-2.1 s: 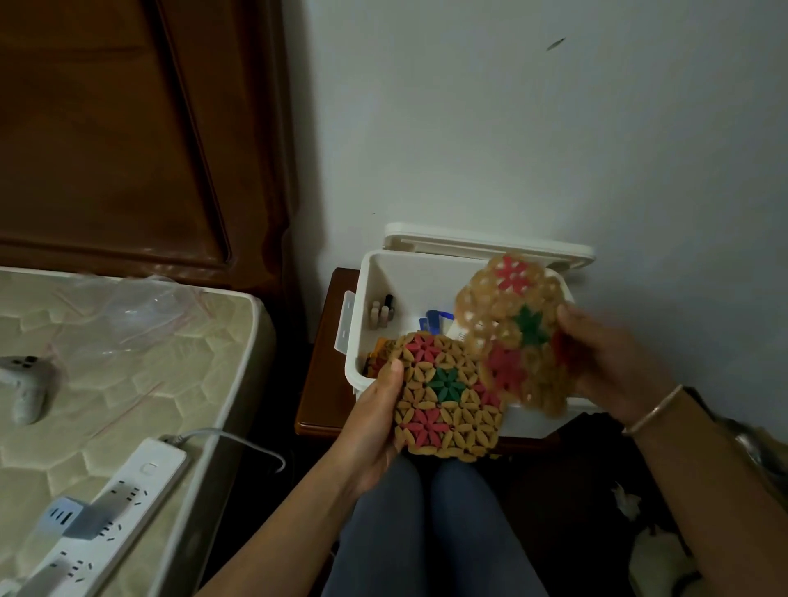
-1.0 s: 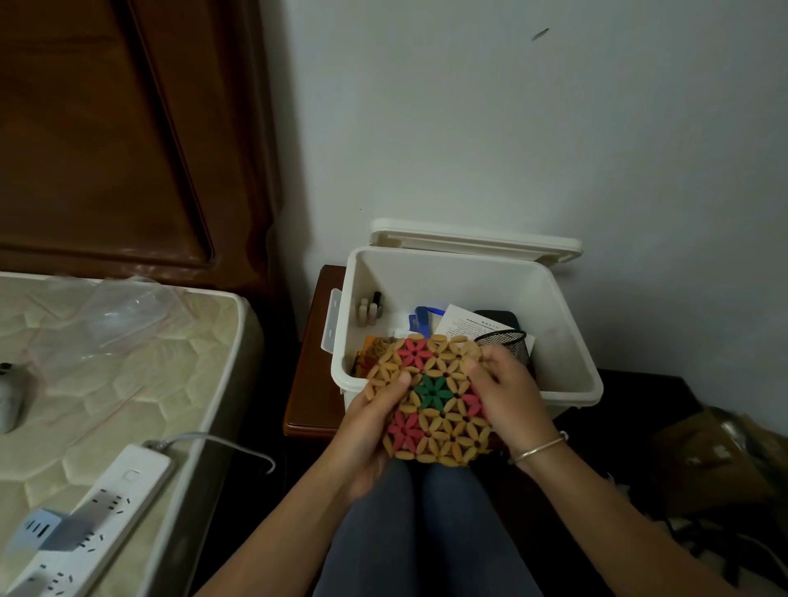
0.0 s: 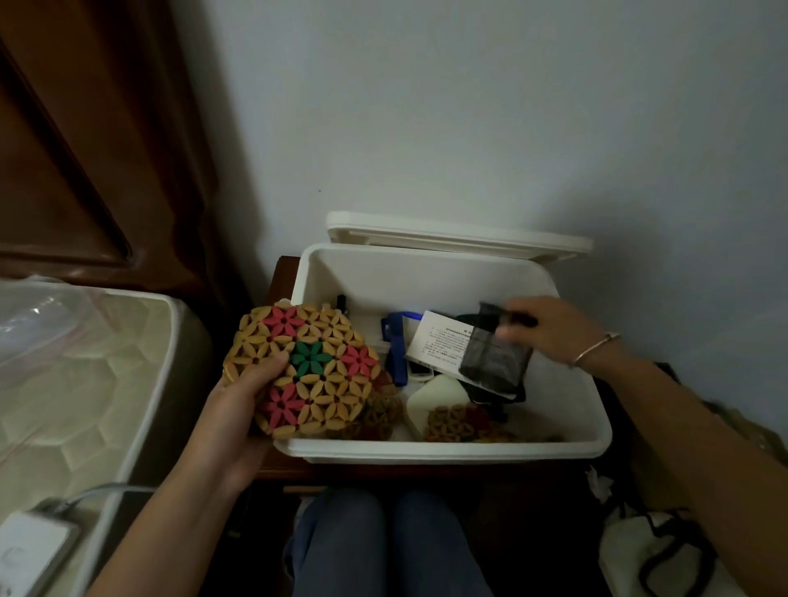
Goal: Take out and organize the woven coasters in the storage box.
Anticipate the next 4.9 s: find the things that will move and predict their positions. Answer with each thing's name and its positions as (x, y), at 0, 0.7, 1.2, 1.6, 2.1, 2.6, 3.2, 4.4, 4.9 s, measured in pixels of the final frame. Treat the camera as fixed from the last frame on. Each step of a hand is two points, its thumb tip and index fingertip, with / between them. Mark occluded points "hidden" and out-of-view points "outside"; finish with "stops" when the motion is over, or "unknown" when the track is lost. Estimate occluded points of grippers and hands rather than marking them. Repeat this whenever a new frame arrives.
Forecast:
stack of woven coasters: (303, 369) (308, 373) (310, 374) (310, 375) (308, 375) (384, 401) (405, 469) (382, 497) (348, 485)
woven flower coaster: (474, 427) (474, 427) (468, 430) (499, 433) (517, 347) (443, 381) (492, 482) (408, 536) (332, 540)
black mesh pen holder: (497, 350) (439, 331) stops
white printed carton: (453, 348) (453, 371) (447, 404) stops
left hand: (289, 360)/(292, 338) (289, 363)/(295, 344) (293, 363)/(296, 342) (295, 363)/(296, 343) (293, 363)/(296, 343) (359, 398)/(370, 372) (296, 447)/(379, 424) (295, 470)/(352, 441) (321, 469)/(348, 435)
right hand: (495, 331)/(503, 332) (464, 369)/(471, 366) (487, 459)/(474, 442) (507, 469)/(498, 433) (527, 339)/(525, 315) (451, 345)/(463, 325) (504, 419)/(506, 372) (452, 492)/(461, 460) (421, 489)/(413, 513)

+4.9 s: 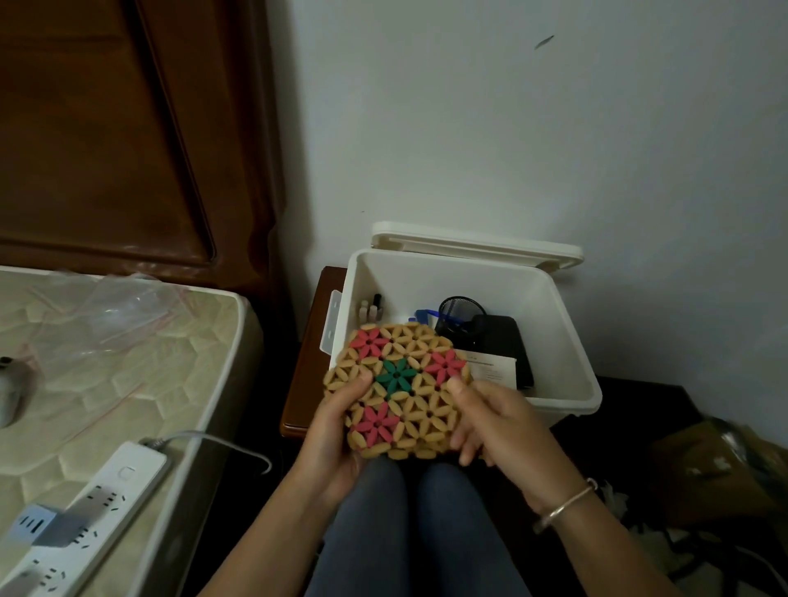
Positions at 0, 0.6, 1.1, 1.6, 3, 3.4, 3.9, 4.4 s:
stack of woven coasters: (398, 390) (300, 362) (310, 356) (371, 381) (301, 387) (342, 341) stops
woven flower coaster: hidden (384, 371) (428, 311) (406, 366) hidden hidden hidden hidden
white printed carton: (490, 370) (490, 370) (490, 370) (490, 370) (490, 370) (486, 369) (483, 379) (491, 254)
left hand: (379, 380)/(394, 369) (280, 356)/(298, 346) (291, 351)/(304, 342) (335, 358)/(362, 356) (280, 387)/(299, 372) (326, 339)/(335, 328) stops
right hand: (451, 380)/(444, 405) (383, 370)/(372, 346) (434, 306)/(443, 307) (435, 336)/(432, 333) (495, 404)/(492, 398) (491, 377)/(486, 367) (493, 402)/(489, 386) (510, 287)/(511, 266)

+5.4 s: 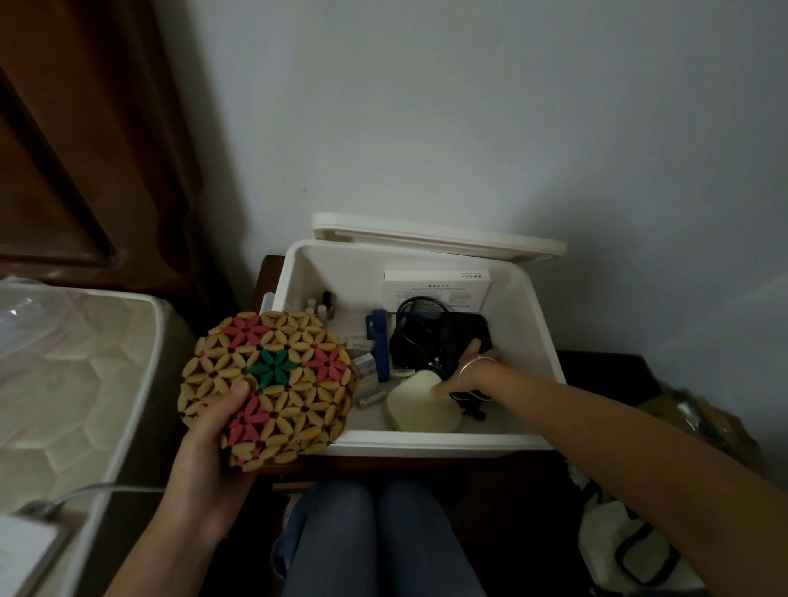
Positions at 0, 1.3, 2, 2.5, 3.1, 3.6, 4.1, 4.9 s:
flat black case: (467, 345) (370, 407) stops
cream square label printer: (424, 404) (424, 404) (422, 405) (423, 333) (360, 338) (357, 326) stops
black and gold batteries: (474, 412) (474, 412) (474, 412) (474, 412) (474, 412) (474, 412) (465, 410) (461, 390)
left hand: (249, 390)/(272, 372) (244, 399)/(272, 377) (242, 397)/(269, 376) (240, 397)/(264, 375) stops
right hand: (431, 392)/(481, 338) (400, 385)/(387, 372) (447, 416)/(453, 402) (456, 327)/(457, 303) (381, 313)/(363, 314) (470, 384)/(463, 367) (471, 418)/(454, 382) (458, 402)/(464, 408)

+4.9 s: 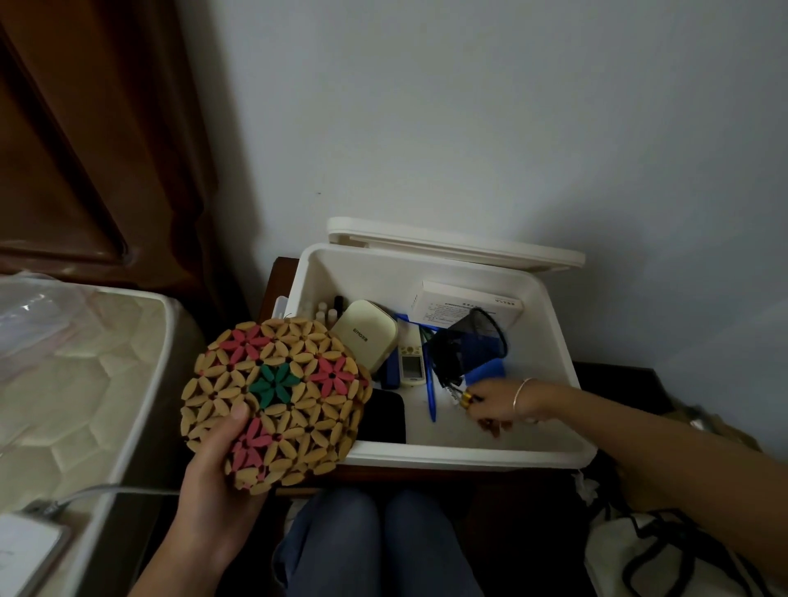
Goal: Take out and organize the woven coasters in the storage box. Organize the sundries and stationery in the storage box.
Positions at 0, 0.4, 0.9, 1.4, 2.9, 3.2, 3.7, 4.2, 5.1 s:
stack of woven coasters: (276, 402) (275, 402) (275, 403) (275, 401) (313, 362) (393, 462) (432, 460) (412, 419) (413, 416)
black and gold batteries: (473, 401) (437, 358) (397, 310) (417, 355) hidden hidden hidden hidden hidden
white plastic storage box: (431, 357) (431, 357) (431, 357) (431, 357) (429, 330) stops
left hand: (248, 409)/(277, 385) (246, 408)/(273, 382) (247, 409)/(275, 385) (250, 411)/(276, 383) (300, 361)/(314, 338) (379, 475)/(386, 430) (413, 484)/(401, 433) (393, 436)/(381, 404) (392, 430)/(380, 394)
right hand: (470, 413)/(476, 420) (441, 337)/(443, 341) (403, 315)/(408, 296) (486, 376)/(483, 365) (491, 373)/(487, 379) (492, 404)/(477, 385) (441, 479)/(465, 431) (417, 443)/(442, 404) (415, 438)/(449, 397)

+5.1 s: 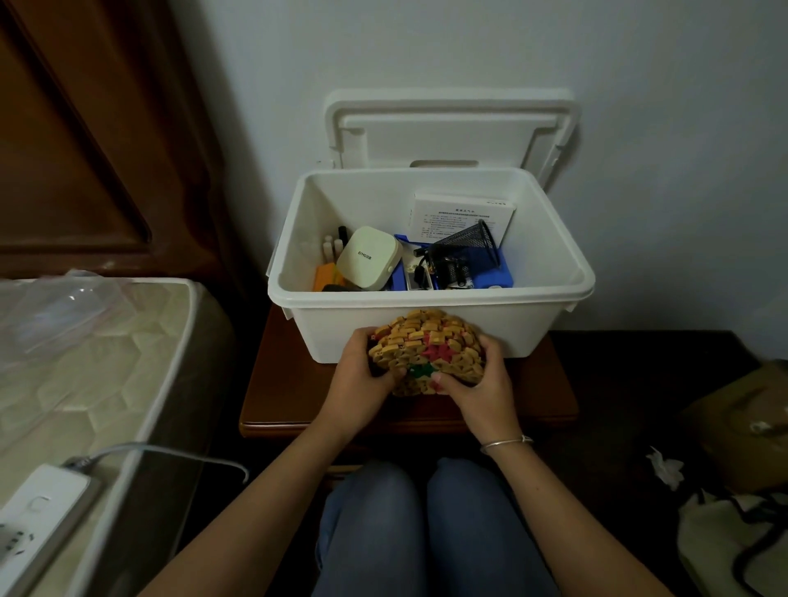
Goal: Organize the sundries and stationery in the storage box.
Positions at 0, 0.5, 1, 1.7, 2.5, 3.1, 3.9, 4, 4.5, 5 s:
stack of woven coasters: (426, 352) (430, 350) (435, 347) (447, 352) (434, 353) (432, 347) (432, 347) (433, 350) (427, 349) (435, 346)
left hand: (404, 366)/(387, 329) (408, 324)/(387, 329) (419, 324)/(393, 325) (421, 324)/(417, 320) (425, 369)/(398, 336) (447, 359)/(399, 323) (405, 320)/(407, 326) (412, 325)/(413, 327) (419, 360)/(399, 323) (434, 365)/(442, 317)
right hand: (431, 376)/(466, 332) (435, 372)/(474, 332) (434, 373)/(474, 328) (436, 372)/(483, 331) (436, 374)/(476, 340) (427, 376)/(465, 329) (423, 374)/(461, 333) (426, 374)/(463, 338) (421, 374)/(455, 331) (427, 372)/(458, 331)

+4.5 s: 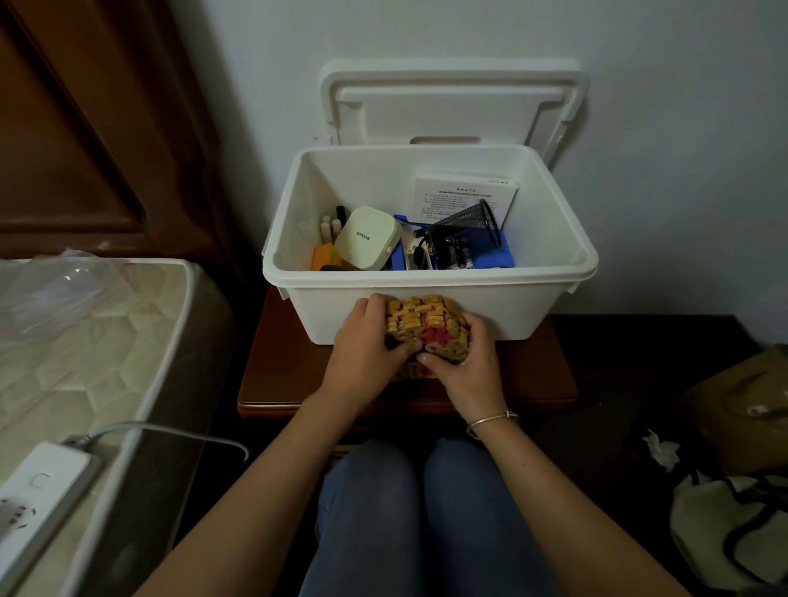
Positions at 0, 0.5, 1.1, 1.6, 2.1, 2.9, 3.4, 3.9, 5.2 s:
stack of woven coasters: (425, 330) (434, 328) (433, 359) (334, 345) (244, 334) (452, 199) (586, 221) (582, 220) (527, 234)
white plastic storage box: (428, 238) (428, 238) (428, 238) (431, 246) (438, 268) (425, 289) stops
left hand: (417, 341)/(397, 304) (432, 346)/(441, 297) (436, 384)/(422, 312) (320, 336)/(319, 313) (211, 329)/(244, 309) (436, 175)/(443, 184) (476, 305)/(483, 288) (439, 349)/(454, 351) (449, 383)/(439, 393)
right hand: (419, 356)/(454, 313) (425, 353)/(457, 313) (435, 384)/(451, 336) (428, 292)/(437, 276) (437, 308)/(437, 307) (582, 132)/(477, 192) (593, 230)/(616, 194) (583, 240)/(619, 201) (534, 243)/(543, 209)

